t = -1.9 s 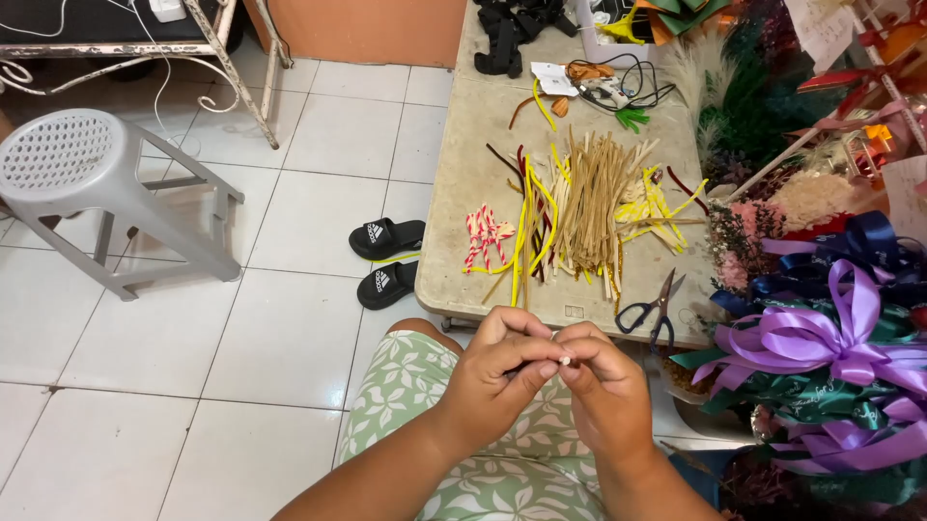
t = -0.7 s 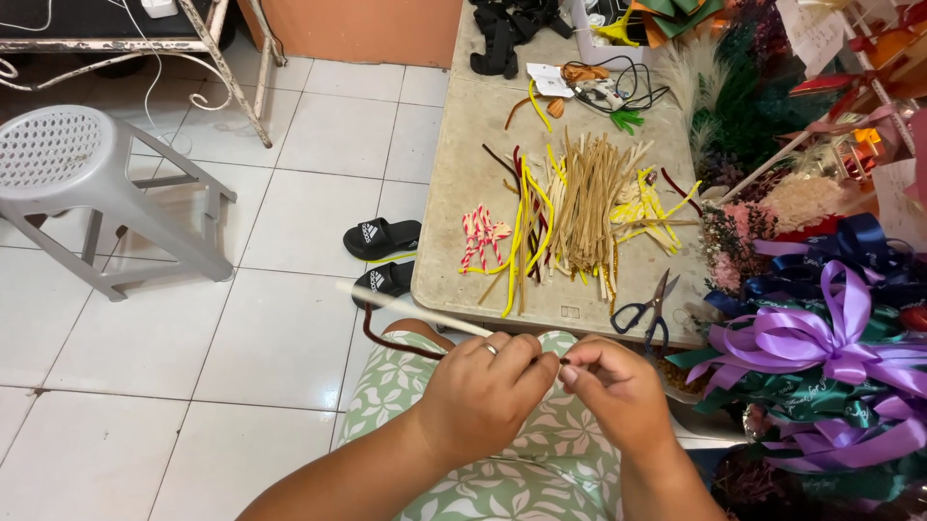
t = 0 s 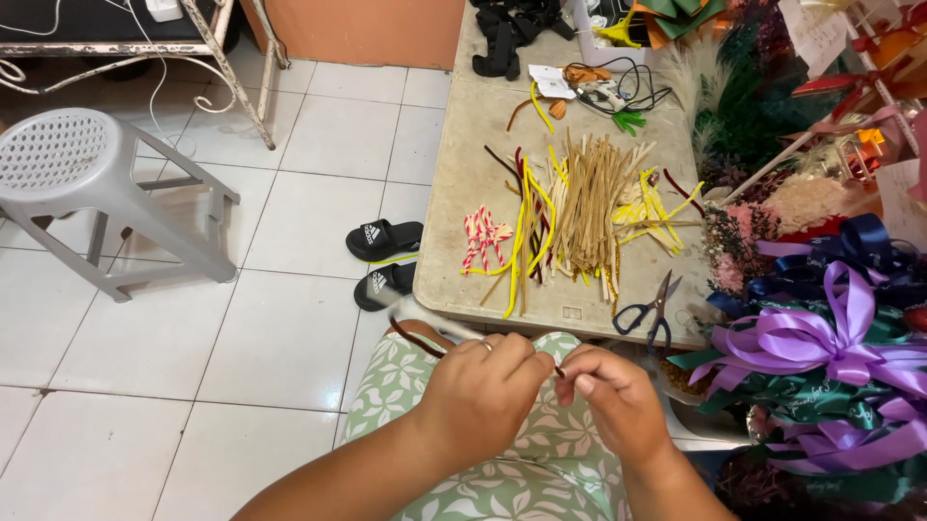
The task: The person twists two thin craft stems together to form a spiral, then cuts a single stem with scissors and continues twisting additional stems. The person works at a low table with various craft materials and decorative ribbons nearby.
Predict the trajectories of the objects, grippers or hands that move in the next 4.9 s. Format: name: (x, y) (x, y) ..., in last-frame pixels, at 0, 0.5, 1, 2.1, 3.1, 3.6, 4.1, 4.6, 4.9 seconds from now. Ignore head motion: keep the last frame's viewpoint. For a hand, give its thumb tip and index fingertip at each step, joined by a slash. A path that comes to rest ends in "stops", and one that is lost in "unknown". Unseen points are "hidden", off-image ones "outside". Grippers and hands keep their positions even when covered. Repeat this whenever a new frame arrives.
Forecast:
cream and brown pipe cleaner pair: (442, 333) (433, 348) (553, 386) (565, 420) (551, 394) (520, 345) (546, 419) (543, 396) (534, 386)
left hand: (535, 372)/(543, 369) (535, 383)/(531, 386) (542, 386)/(544, 393) (546, 356)/(554, 355) (541, 372)/(561, 356) (519, 336)/(505, 345) (526, 355)/(530, 358) (525, 369)/(545, 333) (520, 346)/(522, 344)
right hand: (580, 380)/(562, 378) (561, 386)/(556, 382) (574, 389)/(566, 373) (567, 365)/(554, 360) (554, 370)/(560, 372) (530, 359)/(529, 351) (534, 372)/(535, 371) (536, 369)/(542, 374) (525, 362)/(528, 361)

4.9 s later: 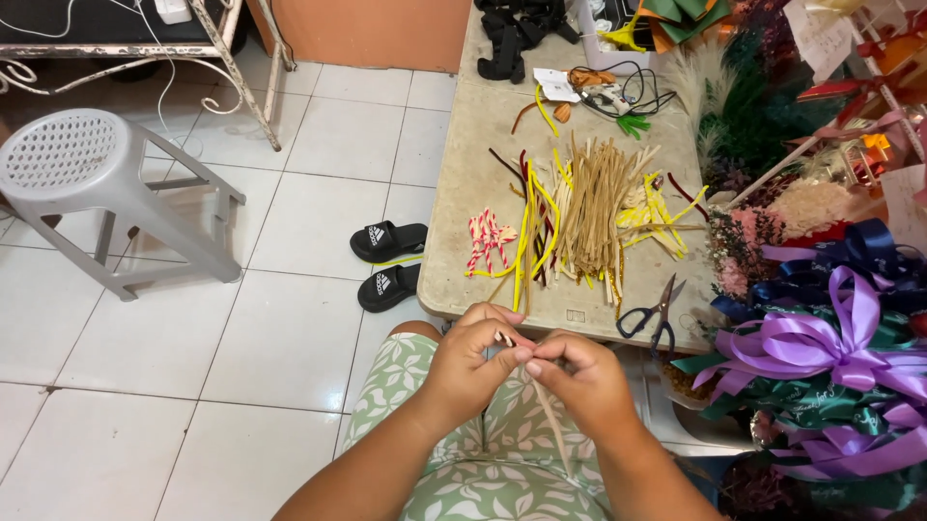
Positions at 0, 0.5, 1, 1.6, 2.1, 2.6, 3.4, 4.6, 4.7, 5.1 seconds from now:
cream and brown pipe cleaner pair: (539, 388) (548, 403) (523, 346) (524, 350) (535, 398) (529, 381) (532, 374) (525, 355) (530, 363) (503, 335)
left hand: (525, 348)/(527, 346) (534, 369)/(548, 354) (520, 333)/(515, 346) (520, 338)/(506, 351) (528, 374)/(539, 362) (520, 347)/(528, 346) (534, 375)/(543, 368) (520, 355)/(532, 335) (528, 364)/(543, 351) (511, 338)/(498, 349)

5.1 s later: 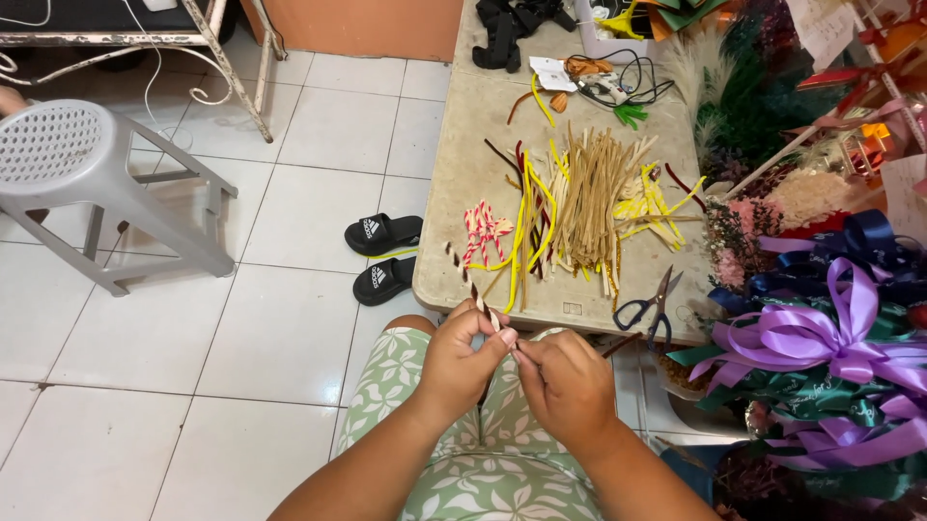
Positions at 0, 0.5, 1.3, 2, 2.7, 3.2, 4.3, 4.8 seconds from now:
cream and brown pipe cleaner pair: (501, 330) (496, 336) (501, 323) (507, 336) (515, 328) (501, 312) (485, 312) (497, 306)
left hand: (509, 333)/(496, 344) (509, 340)/(503, 345) (513, 336)/(501, 347) (519, 354)/(535, 335) (527, 365)/(540, 350) (517, 347)/(521, 348) (512, 341)/(499, 353) (522, 356)/(510, 361)
right hand: (521, 354)/(523, 351) (518, 360)/(519, 354) (523, 356)/(522, 355) (527, 365)/(532, 372) (534, 366)/(533, 363) (525, 360)/(525, 367) (518, 360)/(523, 364) (525, 366)/(530, 377)

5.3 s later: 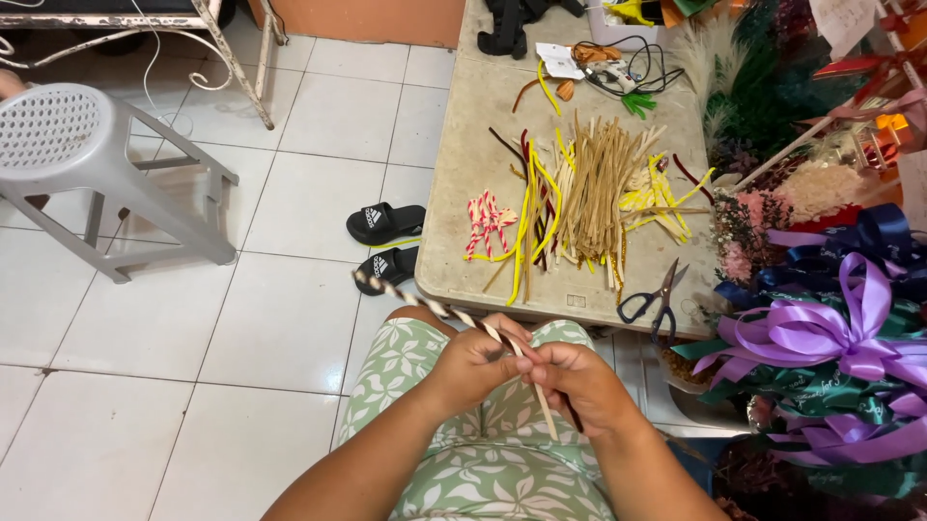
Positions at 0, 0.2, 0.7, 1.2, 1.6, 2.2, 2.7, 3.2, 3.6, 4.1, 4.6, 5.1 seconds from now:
cream and brown pipe cleaner pair: (471, 321) (460, 312) (467, 314) (492, 296) (443, 301) (428, 296) (452, 310) (463, 286) (431, 280) (405, 279) (396, 284) (429, 272)
left hand: (529, 361)/(537, 358) (518, 341)/(514, 345) (525, 351)/(529, 353) (527, 371)/(540, 363) (512, 339)/(504, 345) (514, 341)/(508, 348) (520, 355)/(520, 359) (524, 375)/(534, 367) (509, 338)/(499, 352) (510, 341)/(495, 354) (520, 351)/(512, 362) (526, 367)/(537, 362)
right hand: (532, 370)/(534, 371) (522, 358)/(522, 354) (529, 365)/(530, 367) (530, 379)/(539, 382) (520, 354)/(528, 356) (521, 360)/(519, 356) (523, 369)/(526, 376) (525, 379)/(531, 383) (516, 359)/(525, 362) (518, 362)/(518, 362) (524, 364)/(526, 378) (530, 378)/(531, 379)

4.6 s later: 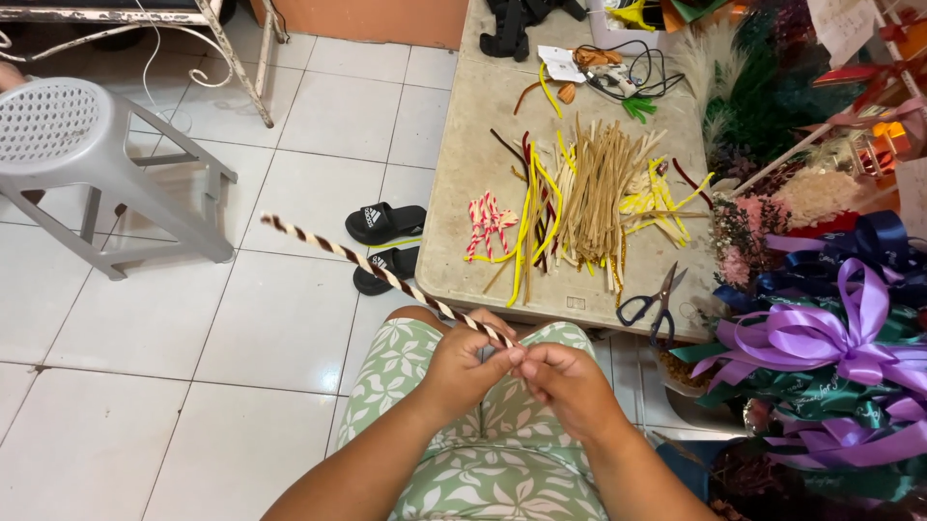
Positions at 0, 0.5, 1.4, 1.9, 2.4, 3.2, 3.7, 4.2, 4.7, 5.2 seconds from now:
cream and brown pipe cleaner pair: (398, 284) (432, 272) (419, 270) (443, 303) (455, 349) (415, 294) (464, 279) (508, 230) (491, 231) (491, 231)
left hand: (521, 351)/(514, 363) (527, 368)/(538, 362) (515, 343)/(513, 346) (513, 336)/(520, 334) (443, 350)/(456, 343) (404, 300)/(417, 287) (459, 282)/(470, 273) (499, 235)/(511, 238) (485, 331)/(502, 329) (467, 331)/(484, 327)
right hand: (525, 365)/(526, 378) (530, 378)/(531, 379) (531, 363)/(530, 365) (538, 348)/(534, 344) (579, 344)/(574, 338) (577, 280)/(582, 260) (538, 297)/(541, 275) (567, 298)/(575, 282) (622, 253)/(651, 234) (615, 243)/(616, 250)

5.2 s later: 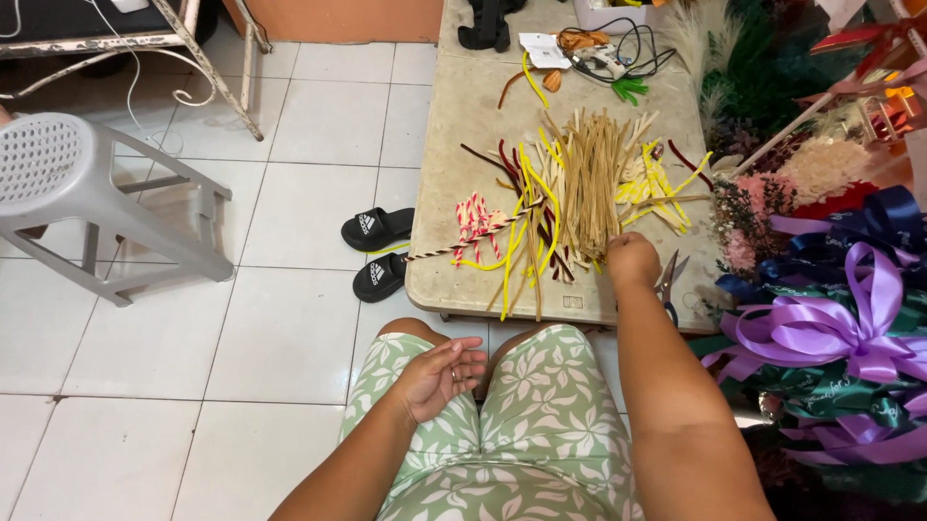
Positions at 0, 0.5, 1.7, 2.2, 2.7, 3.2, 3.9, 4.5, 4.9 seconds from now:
dark red pipe cleaner: (536, 211) (536, 211) (554, 227) (575, 220) (519, 296) (523, 319) (519, 309) (579, 207) (560, 184)
small bunch of cream pipe cleaners: hidden hidden hidden (588, 236) (530, 278) (545, 289) (569, 297) (597, 167) (525, 273)
left hand: (459, 345)/(477, 340) (463, 348)/(478, 343) (464, 346)/(479, 339) (462, 345)/(478, 339) (531, 310)/(532, 305) (538, 345)/(538, 338) (518, 326)/(531, 333) (517, 362)/(517, 356) (485, 315)/(490, 299)
right hand: (613, 237)/(615, 244) (607, 264)/(601, 246) (592, 261)/(615, 245) (618, 259)/(616, 256) (522, 365)/(510, 364) (528, 305)/(530, 305) (545, 295)/(548, 293) (576, 206)/(593, 203) (543, 284)/(540, 312)

